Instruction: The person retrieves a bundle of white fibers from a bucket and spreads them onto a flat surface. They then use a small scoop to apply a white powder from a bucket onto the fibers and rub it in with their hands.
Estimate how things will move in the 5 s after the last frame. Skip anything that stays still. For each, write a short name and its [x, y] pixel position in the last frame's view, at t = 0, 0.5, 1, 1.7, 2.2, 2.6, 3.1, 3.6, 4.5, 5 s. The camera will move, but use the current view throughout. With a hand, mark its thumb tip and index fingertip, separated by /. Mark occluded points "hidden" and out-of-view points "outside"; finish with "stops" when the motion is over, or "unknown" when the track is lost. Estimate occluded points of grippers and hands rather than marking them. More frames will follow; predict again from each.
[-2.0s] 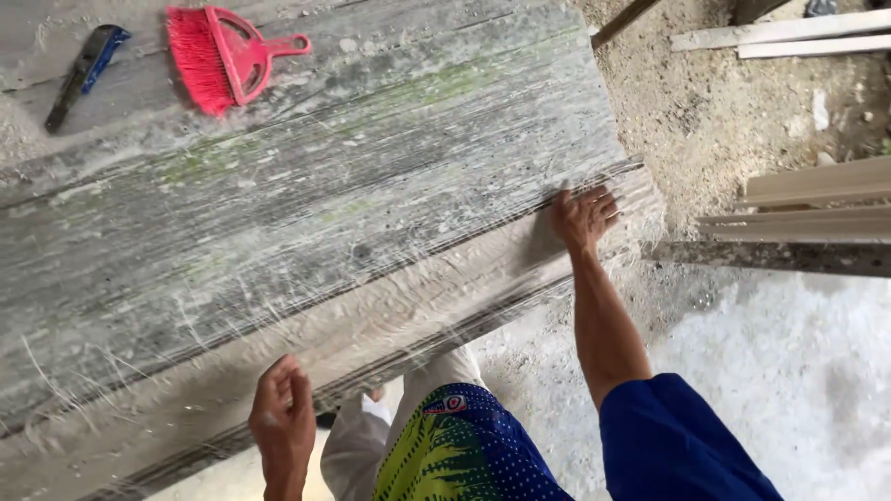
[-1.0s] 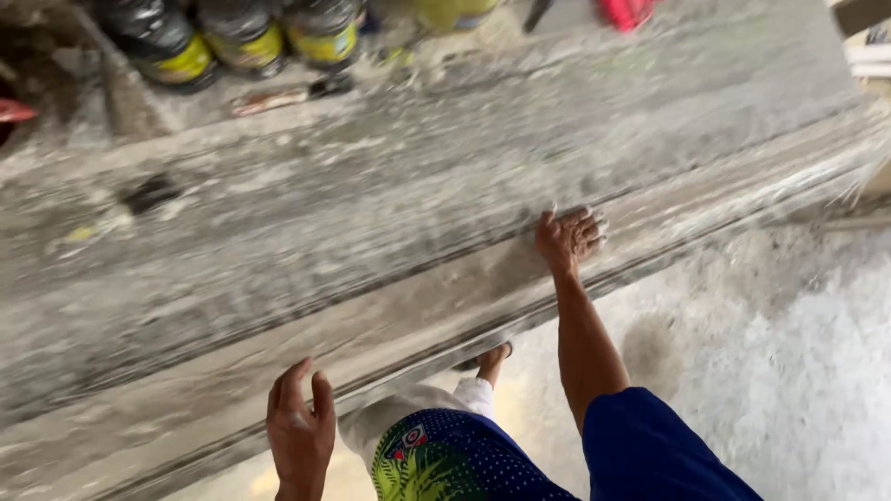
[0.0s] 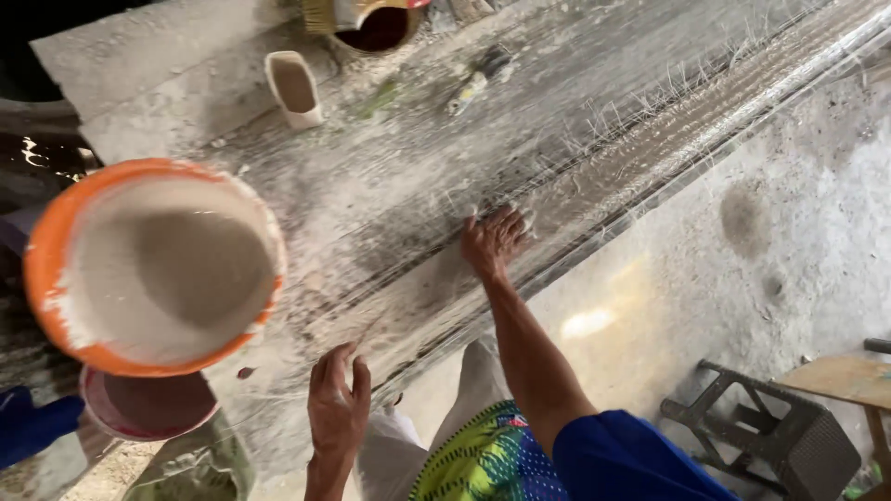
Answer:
white fiber strands: [668, 146] [630, 184] [596, 192] [587, 198] [598, 193] [603, 193] [585, 211] [615, 193] [566, 214] [583, 197]
left hand: [365, 359]/[356, 345] [277, 431]/[269, 413] [284, 438]/[281, 423] [387, 441]/[379, 429] [391, 457]/[381, 448] [366, 431]/[360, 419] [394, 405]/[362, 391] [361, 387]/[352, 393] [389, 381]/[401, 363] [514, 289]/[517, 278]
right hand: [475, 206]/[514, 203] [327, 351]/[362, 314] [383, 327]/[395, 336] [375, 390]/[350, 358] [470, 295]/[471, 287] [318, 308]/[336, 306] [385, 315]/[386, 305] [390, 394]/[394, 393] [424, 375]/[427, 364] [523, 293]/[525, 280]

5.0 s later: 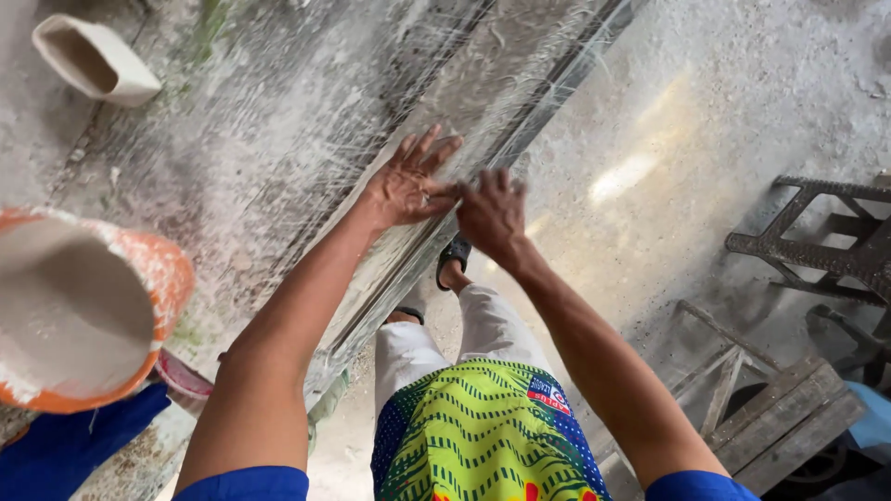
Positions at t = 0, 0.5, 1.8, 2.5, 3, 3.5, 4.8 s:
white fiber strands: [508, 56] [496, 60] outside outside outside outside outside
left hand: [453, 204]/[458, 188] [403, 267]/[400, 255] outside outside outside outside outside
right hand: [469, 204]/[469, 187] [433, 263]/[430, 244] outside [622, 18]/[619, 4] outside outside outside

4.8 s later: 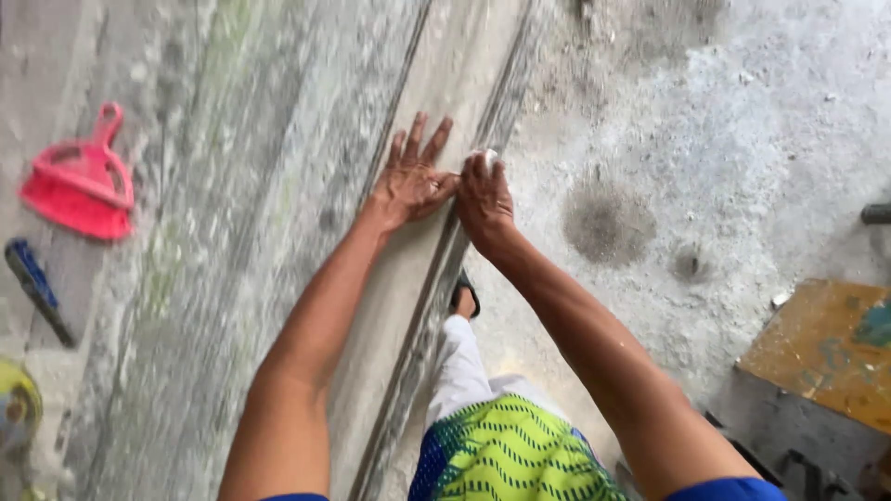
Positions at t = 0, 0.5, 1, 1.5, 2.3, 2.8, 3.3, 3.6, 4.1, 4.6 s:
white fiber strands: [359, 376] [366, 323] [394, 278] [455, 138] [465, 102] [465, 87] [488, 26] [495, 47] [426, 142] [409, 188]
left hand: [451, 175]/[450, 139] [464, 122]/[455, 96] [487, 96]/[484, 90] outside outside outside outside outside outside outside
right hand: [463, 194]/[464, 177] [486, 167]/[477, 152] [503, 107]/[501, 87] outside outside outside outside outside outside outside

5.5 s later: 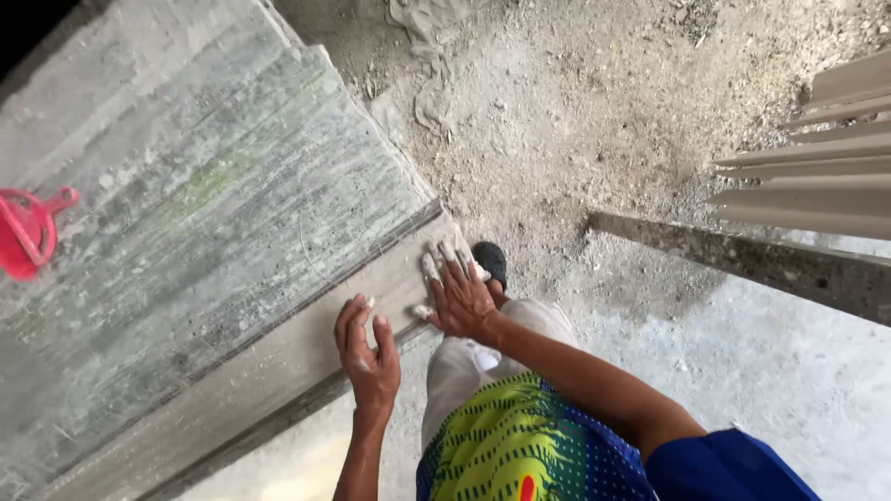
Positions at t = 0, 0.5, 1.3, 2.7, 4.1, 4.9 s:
white fiber strands: [181, 431] [159, 434] [178, 425] [168, 423] [178, 430] [175, 434]
left hand: [381, 315]/[374, 301] [440, 293]/[432, 276] [480, 265]/[455, 236] [428, 246]/[413, 226] [465, 232]/[434, 222] [447, 282]/[421, 267]
right hand: [424, 311]/[432, 272] [485, 266]/[489, 237] [478, 252]/[496, 234] [445, 220]/[434, 217] [339, 274]/[339, 268] [437, 209]/[431, 210]

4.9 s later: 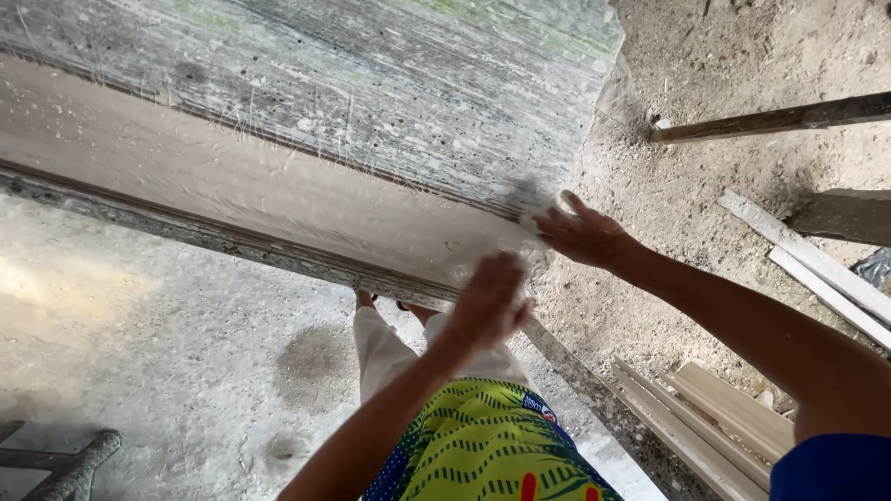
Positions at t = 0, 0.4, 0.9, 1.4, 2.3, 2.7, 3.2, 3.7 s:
white fiber strands: [111, 139] [45, 128] outside outside outside outside outside outside
left hand: [527, 293]/[520, 262] [513, 253]/[498, 218] [363, 217]/[352, 177] [165, 147]/[170, 108] outside outside outside outside
right hand: [551, 231]/[547, 227] [425, 186]/[395, 175] [325, 134]/[295, 129] [157, 56]/[105, 56] outside outside outside outside

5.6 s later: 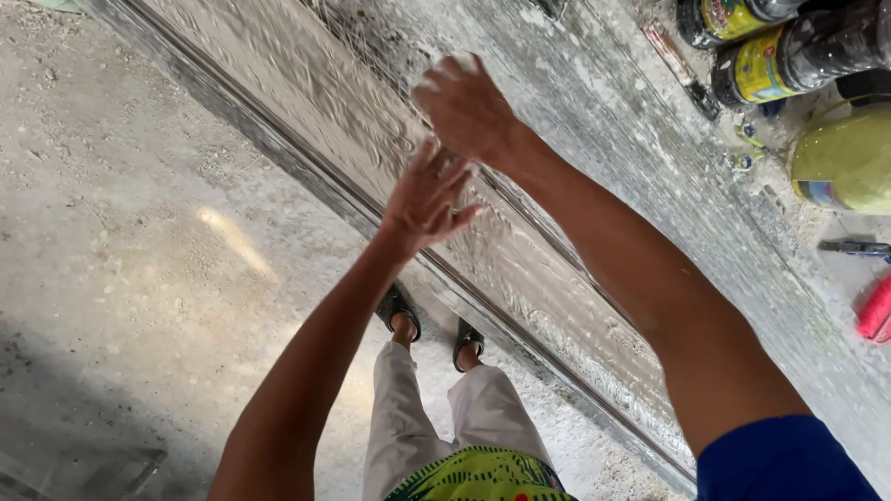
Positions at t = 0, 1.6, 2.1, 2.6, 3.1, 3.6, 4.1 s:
white fiber strands: [508, 264] [441, 161] [520, 251] [388, 123] [226, 20] [311, 85] [389, 157]
left hand: [479, 213]/[469, 170] outside [371, 157]/[371, 142] [302, 35]/[305, 1] outside outside outside
right hand: [451, 122]/[431, 107] outside [483, 200]/[469, 182] outside outside outside outside

